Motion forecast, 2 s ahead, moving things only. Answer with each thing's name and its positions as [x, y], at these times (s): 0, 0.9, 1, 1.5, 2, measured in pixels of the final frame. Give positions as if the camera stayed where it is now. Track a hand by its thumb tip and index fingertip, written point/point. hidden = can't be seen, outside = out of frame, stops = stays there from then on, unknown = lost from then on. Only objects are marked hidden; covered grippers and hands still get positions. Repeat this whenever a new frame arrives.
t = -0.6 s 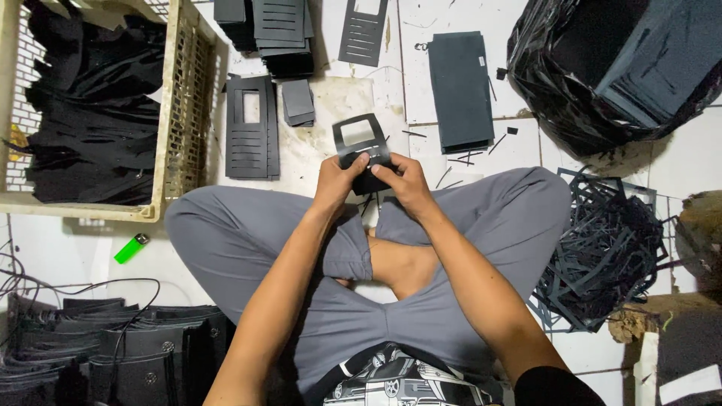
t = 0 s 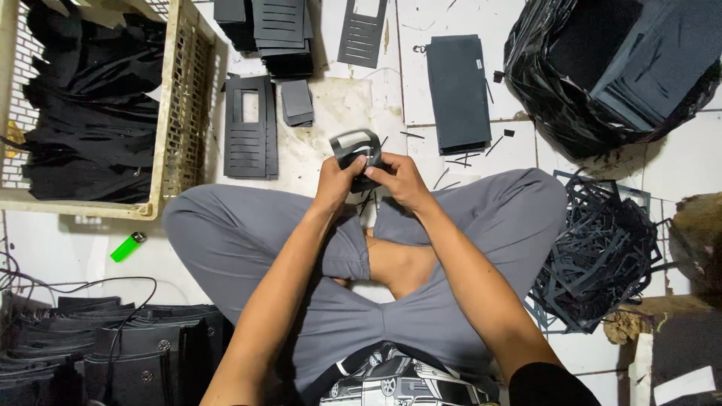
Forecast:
left hand: [363, 155]/[362, 165] [366, 151]/[363, 160] [359, 145]/[360, 157] [367, 145]/[368, 164] [375, 171]/[373, 168]
right hand: [363, 170]/[363, 171] [369, 165]/[368, 163] [376, 161]/[373, 159] [372, 161]/[374, 161] [378, 156]/[382, 160]

